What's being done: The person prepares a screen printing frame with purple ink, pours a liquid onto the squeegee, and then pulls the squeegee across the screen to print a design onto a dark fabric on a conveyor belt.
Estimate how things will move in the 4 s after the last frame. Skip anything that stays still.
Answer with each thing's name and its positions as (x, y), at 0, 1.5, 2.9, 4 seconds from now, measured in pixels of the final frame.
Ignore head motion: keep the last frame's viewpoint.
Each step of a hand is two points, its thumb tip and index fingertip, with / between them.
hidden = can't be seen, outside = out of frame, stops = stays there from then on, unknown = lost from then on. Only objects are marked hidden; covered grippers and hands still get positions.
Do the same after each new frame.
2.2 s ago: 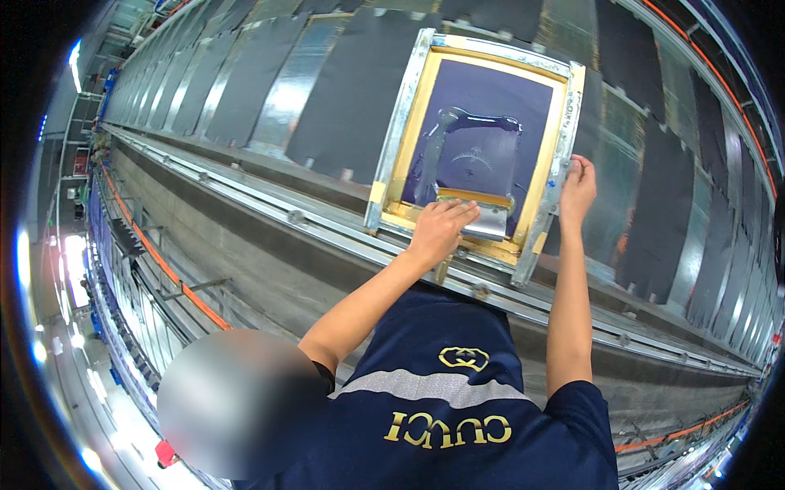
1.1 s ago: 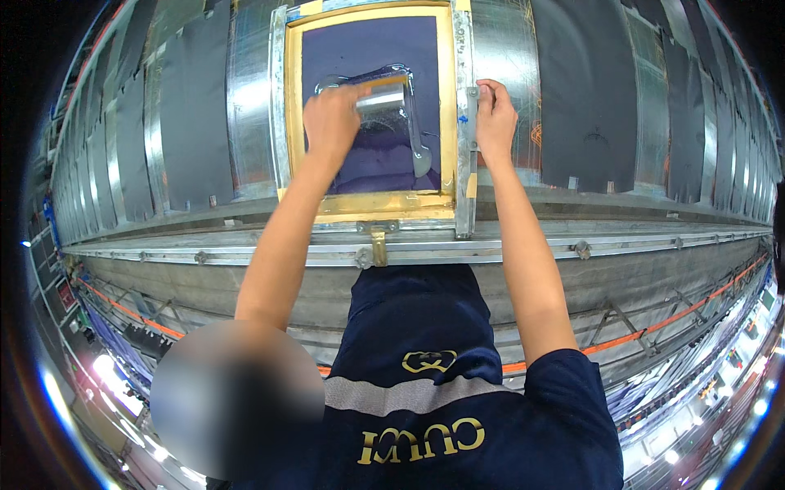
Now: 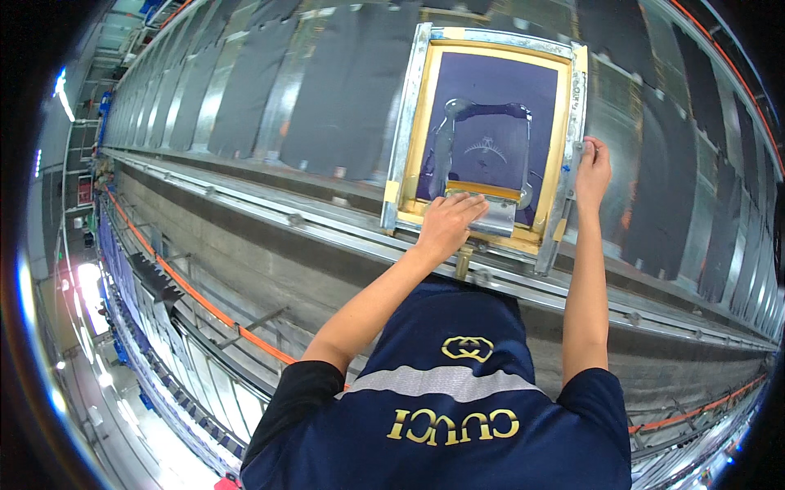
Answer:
screen printing frame with purple mesh: (486, 141) (356, 122) (247, 108) (278, 75)
metal squeegee with yellow blade: (482, 209) (338, 135) (232, 156) (217, 161)
left hand: (462, 222)/(484, 205) (326, 132)/(338, 125) (224, 165)/(232, 154) (213, 160)/(217, 153)
right hand: (586, 144)/(584, 141) (434, 117)/(434, 117) (278, 102)/(288, 97) (237, 107)/(245, 117)

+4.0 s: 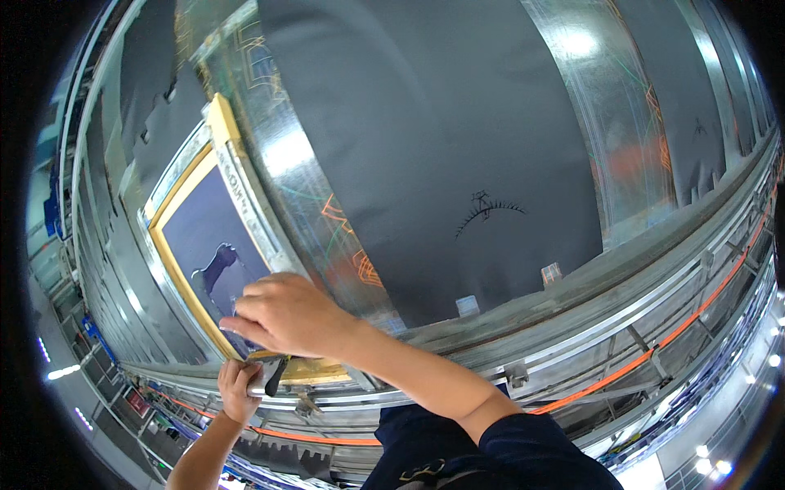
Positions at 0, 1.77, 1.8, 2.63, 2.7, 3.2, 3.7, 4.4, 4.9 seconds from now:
screen printing frame with purple mesh: (223, 245) (223, 245) (223, 245) (238, 273) (241, 271) (247, 270) (243, 272) (229, 288) (166, 326)
metal squeegee with yellow blade: (265, 374) (251, 387) (252, 387) (280, 361) (283, 360) (234, 294) (263, 319) (276, 352) (197, 362)
left hand: (258, 376)/(256, 368) (247, 375)/(247, 366) (247, 374)/(247, 367) (286, 376)/(278, 361) (291, 378)/(282, 364) (234, 306)/(233, 286) (257, 325)/(258, 313) (280, 363)/(272, 352) (206, 373)/(196, 362)
right hand: (229, 326)/(259, 322) (240, 268)/(246, 251) (244, 266)/(249, 249) (308, 219)/(312, 207) (307, 216)/(311, 205) (312, 213)/(316, 203) (309, 217)/(316, 205) (279, 209)/(288, 198) (176, 302)/(180, 294)

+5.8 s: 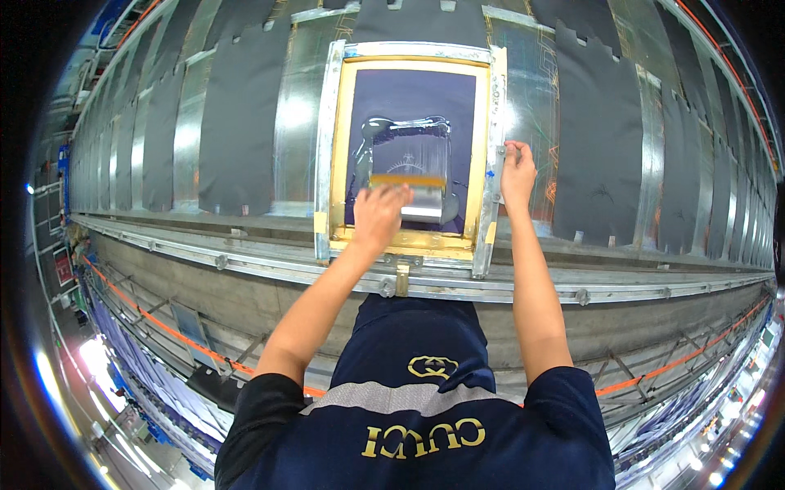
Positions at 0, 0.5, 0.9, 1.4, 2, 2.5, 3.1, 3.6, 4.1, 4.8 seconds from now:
screen printing frame with purple mesh: (412, 149) (410, 152) (380, 144) (235, 160) (254, 157) (266, 151) (221, 153) (168, 168) (183, 166) (191, 164)
metal squeegee with yellow blade: (408, 196) (413, 163) (384, 219) (239, 220) (238, 148) (241, 146) (215, 208) (163, 212) (162, 165) (167, 172)
left hand: (392, 202)/(409, 194) (393, 168)/(411, 160) (367, 238)/(381, 215) (237, 235)/(238, 217) (231, 156)/(238, 146) (236, 157)/(245, 147) (213, 219)/(215, 206) (164, 224)/(163, 212) (159, 174)/(162, 166) (165, 178)/(168, 169)
right hand: (511, 146)/(509, 146) (510, 143)/(507, 140) (486, 118)/(485, 117) (301, 134)/(307, 134) (309, 136)/(314, 136) (316, 132)/(324, 132) (271, 117)/(277, 115) (198, 149)/(204, 148) (197, 151)/(202, 150) (208, 148)/(212, 146)

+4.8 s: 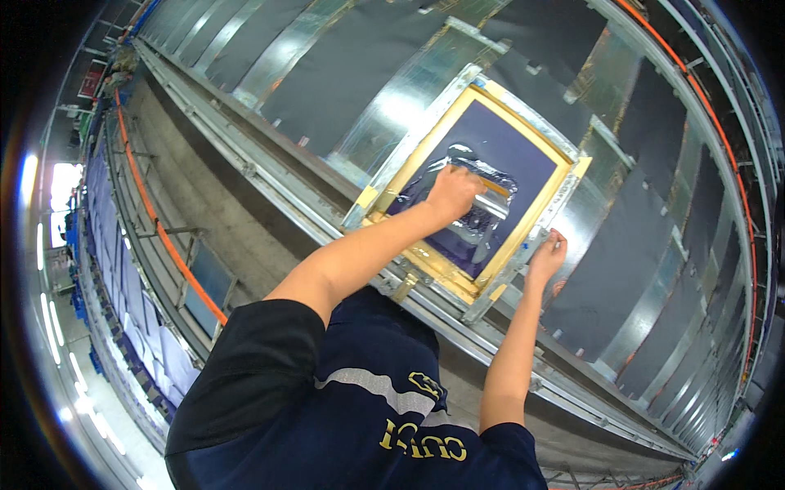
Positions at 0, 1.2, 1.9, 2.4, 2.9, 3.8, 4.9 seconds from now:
screen printing frame with purple mesh: (471, 190) (338, 97) (340, 97) (343, 101) (269, 57) (254, 56) (243, 46)
metal squeegee with yellow blade: (478, 195) (292, 142) (312, 120) (305, 129) (243, 97) (249, 44) (217, 77)
left hand: (465, 196)/(481, 193) (283, 146)/(294, 141) (305, 117)/(317, 113) (297, 131)/(309, 128) (236, 108)/(245, 95) (243, 47)/(250, 44) (211, 85)/(217, 74)
right hand: (554, 235)/(552, 233) (404, 116)/(408, 119) (405, 118)/(408, 121) (412, 122)/(415, 124) (322, 60)/(328, 62) (284, 56)/(289, 58) (281, 40)/(287, 42)

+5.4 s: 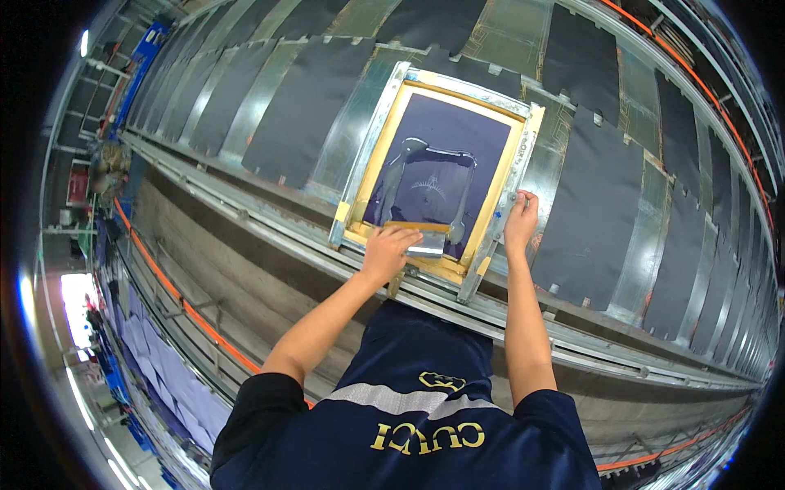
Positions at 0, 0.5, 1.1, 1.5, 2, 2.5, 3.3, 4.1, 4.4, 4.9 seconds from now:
screen printing frame with purple mesh: (437, 176) (433, 178) (433, 178) (430, 178) (314, 136) (300, 136) (300, 137) (233, 118) (215, 118) (228, 121)
metal squeegee with yellow blade: (415, 240) (430, 172) (432, 167) (416, 228) (301, 187) (273, 180) (294, 127) (225, 158) (203, 156) (218, 113)
left hand: (406, 255)/(422, 237) (414, 179)/(430, 171) (419, 173)/(433, 168) (404, 232)/(420, 226) (293, 198)/(303, 184) (266, 186)/(276, 177) (286, 130)/(296, 127) (219, 170)/(225, 156) (199, 165)/(203, 153) (214, 117)/(220, 113)
right hand: (522, 194)/(520, 194) (514, 192)/(513, 193) (514, 192)/(514, 193) (518, 192)/(517, 192) (390, 139)/(394, 139) (355, 135)/(359, 137) (353, 135)/(358, 137) (272, 109)/(278, 110) (247, 112)/(252, 113) (252, 115)/(256, 117)

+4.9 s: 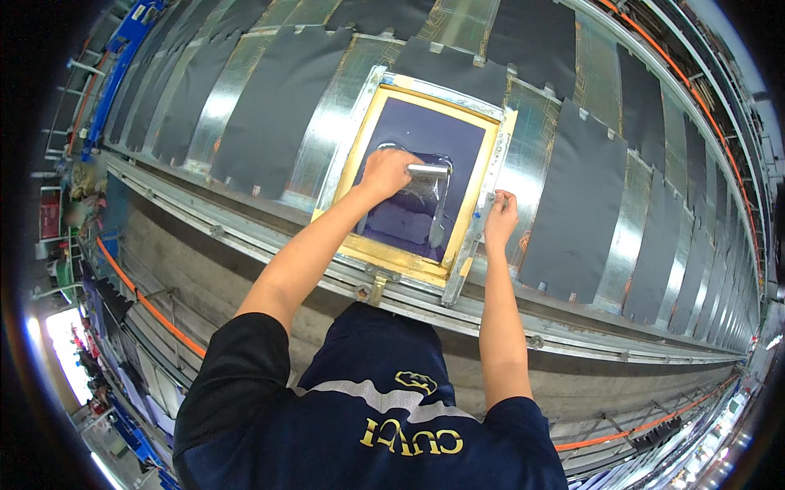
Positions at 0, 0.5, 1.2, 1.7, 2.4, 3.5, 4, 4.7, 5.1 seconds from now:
screen printing frame with purple mesh: (417, 179) (417, 179) (366, 155) (260, 136) (272, 138) (200, 119) (190, 123) stops
metal squeegee with yellow blade: (417, 169) (415, 182) (360, 219) (245, 197) (257, 168) (194, 163) (169, 172) (177, 149) (184, 137)
left hand: (406, 174)/(420, 169) (402, 184)/(416, 179) (346, 235)/(364, 216) (238, 212)/(247, 197) (249, 174)/(259, 168) (189, 174)/(194, 161) (166, 179)/(169, 171) (173, 151)/(179, 146) (179, 139)/(185, 135)
right hand: (501, 194)/(499, 195) (504, 193)/(503, 193) (468, 158)/(468, 157) (329, 134)/(332, 133) (334, 139)/(338, 139) (244, 110)/(250, 110) (217, 113)/(222, 114) stops

